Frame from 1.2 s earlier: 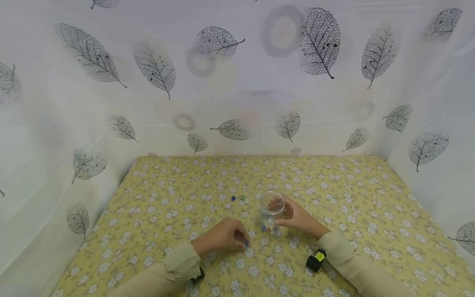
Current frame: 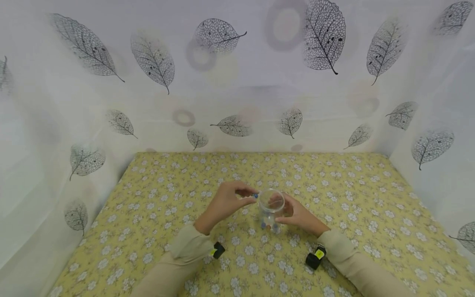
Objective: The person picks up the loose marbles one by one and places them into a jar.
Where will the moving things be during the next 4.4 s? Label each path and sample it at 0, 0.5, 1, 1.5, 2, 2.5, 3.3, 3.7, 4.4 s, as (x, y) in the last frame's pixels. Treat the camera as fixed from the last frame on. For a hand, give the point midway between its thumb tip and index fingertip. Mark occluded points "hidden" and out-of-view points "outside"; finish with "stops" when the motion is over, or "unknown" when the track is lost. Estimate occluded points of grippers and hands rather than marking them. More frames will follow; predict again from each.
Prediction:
left hand: (258, 198) (263, 198) (263, 199) (263, 200) (246, 198) (235, 195) stops

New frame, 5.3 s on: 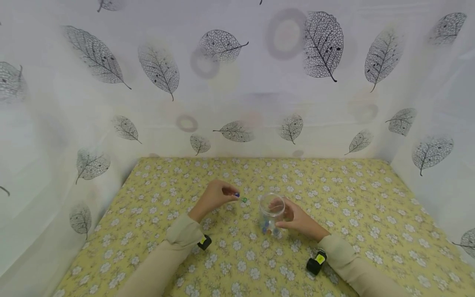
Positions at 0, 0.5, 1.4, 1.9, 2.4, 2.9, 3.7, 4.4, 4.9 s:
dark blue marble: (237, 195) (250, 198) (265, 202) (268, 203) hidden hidden hidden hidden hidden
left hand: (239, 197) (252, 200) (267, 203) (269, 204) (267, 202) (253, 193) (246, 196) (246, 200) (247, 202)

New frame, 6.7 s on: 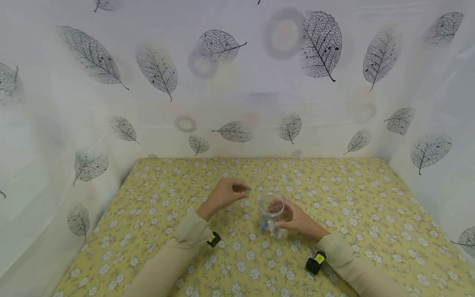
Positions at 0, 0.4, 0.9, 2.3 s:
green glass marble: (248, 191) (256, 196) (263, 201) hidden
left hand: (249, 194) (258, 198) (265, 202) (267, 203)

